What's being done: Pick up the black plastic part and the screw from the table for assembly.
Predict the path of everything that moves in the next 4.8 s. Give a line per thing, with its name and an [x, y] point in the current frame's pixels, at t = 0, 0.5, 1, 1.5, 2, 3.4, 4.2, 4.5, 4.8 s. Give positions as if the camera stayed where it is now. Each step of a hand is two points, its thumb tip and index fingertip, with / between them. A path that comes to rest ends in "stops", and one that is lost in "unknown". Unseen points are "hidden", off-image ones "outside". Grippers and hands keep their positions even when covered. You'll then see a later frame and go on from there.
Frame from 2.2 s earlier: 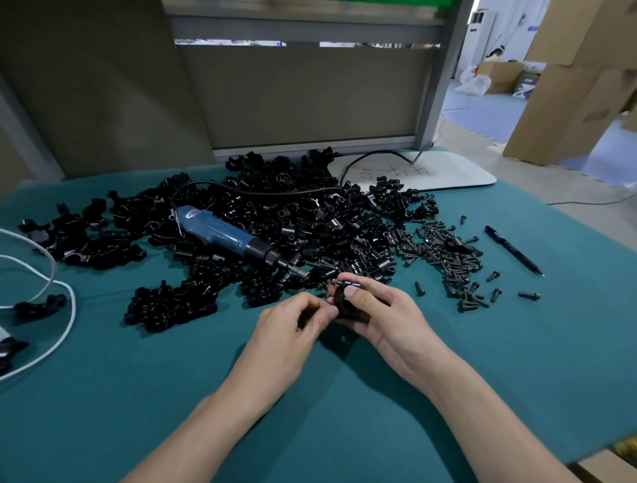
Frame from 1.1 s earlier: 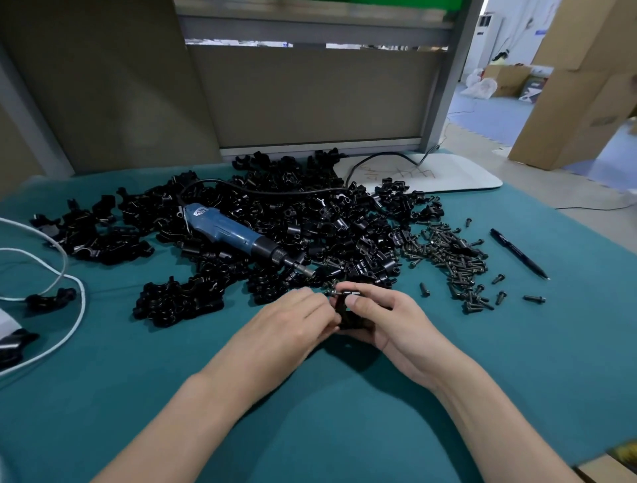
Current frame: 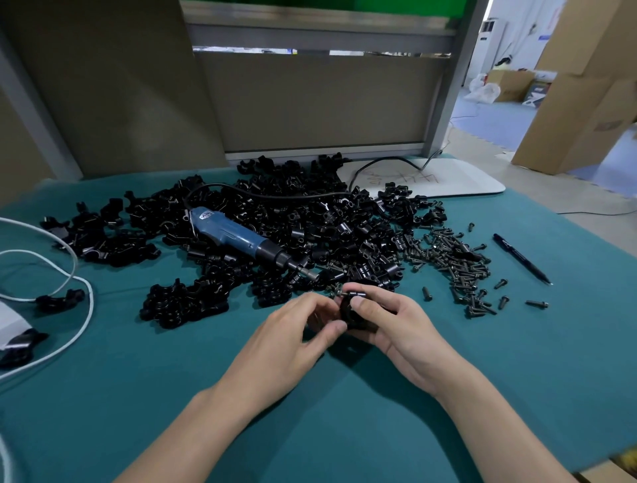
black plastic clamp assembly with screws: [355, 310] [358, 312] [361, 314] [356, 318] [356, 319] [363, 319] [354, 323] [355, 322] [360, 320]
left hand: [344, 326]/[338, 317] [345, 326]/[341, 328] [350, 332]/[346, 323] [328, 299]/[331, 314] [330, 300]/[334, 311] [351, 330]/[343, 328] [339, 329]/[336, 359] [336, 328]/[334, 353] [330, 327]/[326, 336]
right hand: [351, 295]/[338, 282] [354, 295]/[339, 288] [358, 298]/[339, 292] [343, 312]/[331, 296] [342, 313]/[330, 300] [361, 297]/[339, 297] [340, 309]/[331, 296] [344, 309]/[336, 297] [358, 302]/[340, 297]

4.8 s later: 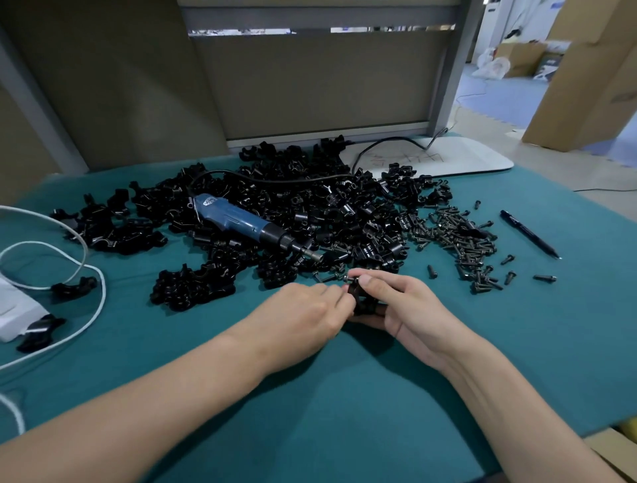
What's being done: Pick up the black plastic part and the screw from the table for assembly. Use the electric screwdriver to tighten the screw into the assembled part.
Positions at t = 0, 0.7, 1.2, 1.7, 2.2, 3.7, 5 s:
blue electric screwdriver: [248, 225] [250, 224] [270, 175] [253, 190] [263, 200] [262, 185] [264, 196]
black plastic clamp assembly with screws: [364, 297] [363, 251] [374, 254] [372, 255] [373, 253] [374, 257] [381, 249]
left hand: [335, 305]/[331, 314] [249, 194]/[234, 224] [285, 161]/[276, 158] [258, 161]/[254, 170] [272, 176]/[266, 184] [279, 162]/[268, 168] [269, 171]/[265, 180]
right hand: [362, 279]/[344, 276] [367, 234]/[352, 231] [372, 239]/[366, 233] [366, 241]/[365, 235] [365, 239]/[366, 228] [372, 239]/[360, 243] [380, 234]/[372, 227]

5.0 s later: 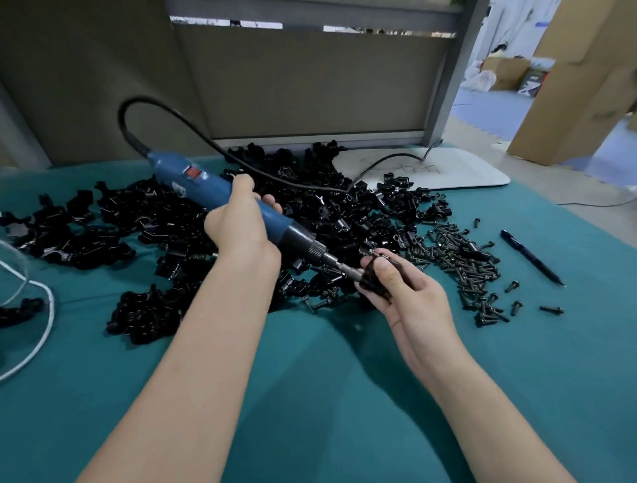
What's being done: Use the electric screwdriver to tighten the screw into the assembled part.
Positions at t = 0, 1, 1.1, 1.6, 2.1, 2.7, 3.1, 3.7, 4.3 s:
blue electric screwdriver: [249, 211] [241, 214] [243, 214] [246, 225] [247, 221] [251, 228] [248, 229] [247, 242] [248, 237]
black plastic clamp assembly with screws: [381, 277] [374, 282] [376, 283] [376, 281] [377, 281] [379, 282] [373, 282] [368, 293] [362, 310]
left hand: [256, 182]/[251, 192] [246, 188]/[245, 197] [247, 188]/[246, 198] [250, 201]/[246, 207] [252, 196]/[247, 204] [240, 194]/[244, 209] [194, 192]/[227, 203] [198, 200]/[229, 216] [202, 191]/[239, 210]
right hand: [382, 260]/[372, 250] [365, 269]/[357, 256] [366, 268]/[359, 254] [367, 269]/[360, 254] [364, 273]/[358, 259] [364, 274]/[360, 255] [354, 280]/[352, 259] [339, 301]/[339, 269] [335, 317]/[340, 302]

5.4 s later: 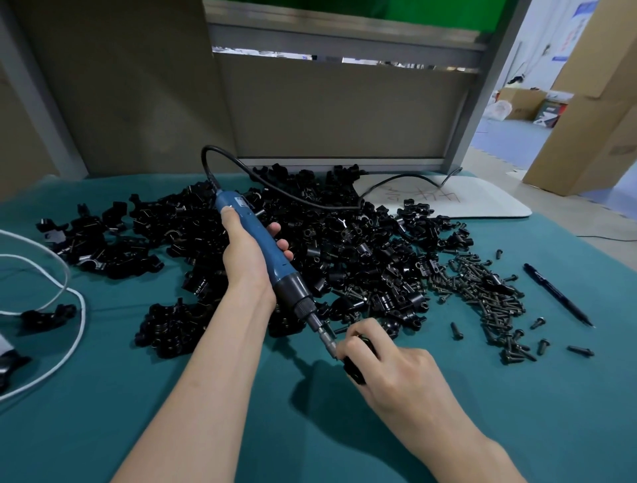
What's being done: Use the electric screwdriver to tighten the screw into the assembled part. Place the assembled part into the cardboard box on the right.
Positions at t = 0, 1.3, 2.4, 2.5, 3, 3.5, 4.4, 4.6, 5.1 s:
blue electric screwdriver: [267, 259] [269, 240] [289, 247] [288, 250] [250, 256] [245, 253] [244, 263] stops
black plastic clamp assembly with screws: [358, 362] [405, 328] [402, 364] [397, 368] [396, 351] [407, 356] [384, 349] [364, 357] [316, 370]
left hand: [233, 205]/[271, 226] [259, 195]/[259, 208] [286, 196]/[283, 207] [287, 204]/[284, 216] [200, 207]/[243, 224] [218, 204]/[228, 221] [278, 330]/[273, 303] [279, 336]/[272, 309] [192, 288]/[192, 273]
right hand: [364, 375]/[347, 352] [411, 293]/[394, 315] [384, 317]/[389, 343] [380, 317]/[383, 344] [383, 318]/[362, 327] [387, 311]/[360, 308] [362, 333]/[360, 316] [335, 354]/[328, 327] [288, 356]/[299, 314]

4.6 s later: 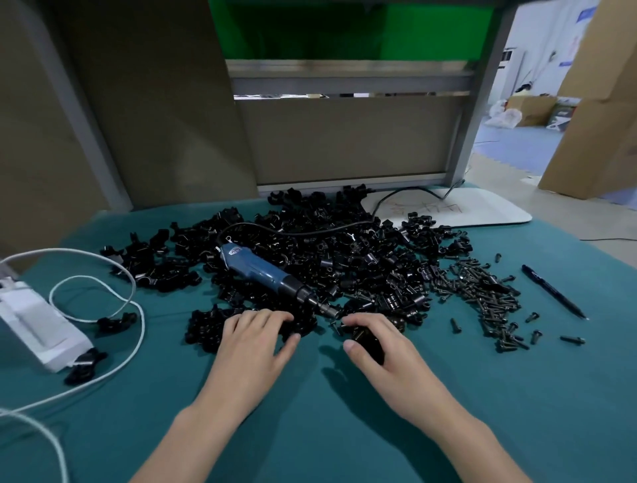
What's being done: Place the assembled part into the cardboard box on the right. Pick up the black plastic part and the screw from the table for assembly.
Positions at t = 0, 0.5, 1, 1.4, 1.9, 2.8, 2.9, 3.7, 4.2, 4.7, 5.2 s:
black plastic clamp assembly with screws: [368, 342] [327, 345] stops
small black plastic clamp half: hidden [216, 302] [149, 308] [150, 293] [296, 316] [324, 328] [322, 326] [323, 326] [327, 331] stops
black plastic clamp body with stem: hidden hidden hidden [219, 251] [360, 326] [343, 327] [346, 325] [346, 333] [350, 333] stops
left hand: [299, 331]/[293, 311] [229, 293]/[229, 281] [147, 292]/[160, 288] [153, 281]/[166, 273] [303, 323]/[300, 300] [322, 345]/[317, 312] [320, 341]/[315, 309] [326, 348]/[327, 311] [337, 351]/[338, 323] [342, 353]/[340, 319] [340, 354]/[334, 319]
right hand: [345, 341]/[339, 320] [308, 347]/[316, 313] [193, 296]/[172, 266] [204, 243]/[206, 247] [363, 317]/[346, 306] [341, 335]/[333, 305] [340, 340]/[338, 305] [328, 354]/[332, 309] [342, 331]/[335, 308] [342, 329]/[344, 292] [340, 326]/[345, 289]

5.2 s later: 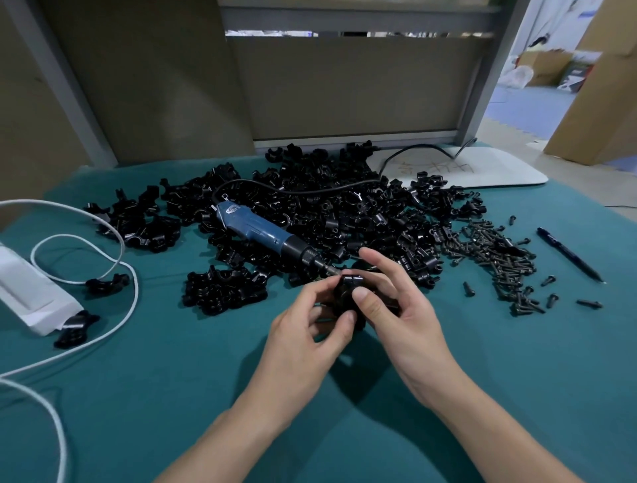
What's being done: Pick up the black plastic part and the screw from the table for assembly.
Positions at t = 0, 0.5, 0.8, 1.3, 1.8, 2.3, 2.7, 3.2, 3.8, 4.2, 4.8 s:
small black plastic clamp half: [342, 297] [345, 294] [361, 291] [519, 263] [575, 277] [499, 274] [415, 288] [417, 288] [418, 292] stops
black plastic clamp body with stem: [368, 299] [371, 298] [389, 296] [537, 267] [594, 283] [518, 279] [439, 291] [442, 291] stops
dark metal screw: hidden hidden hidden hidden hidden [462, 245] [397, 273] [403, 274] [405, 278] stops
left hand: [352, 317]/[347, 281] [352, 315]/[347, 279] [367, 317]/[360, 280] [458, 260]/[449, 236] [484, 266]/[507, 260] [460, 253]/[471, 243] [389, 278]/[393, 268] [399, 271]/[405, 278] [405, 275]/[407, 286] [397, 271]/[408, 285] [408, 281]/[409, 285]
right hand: [354, 288]/[358, 248] [354, 287]/[356, 251] [360, 284]/[353, 270] [539, 252]/[513, 247] [600, 265]/[579, 267] [517, 264]/[489, 259] [422, 272]/[402, 266] [420, 279]/[405, 267] [421, 282]/[406, 269] [420, 284]/[407, 270] [421, 287]/[405, 275]

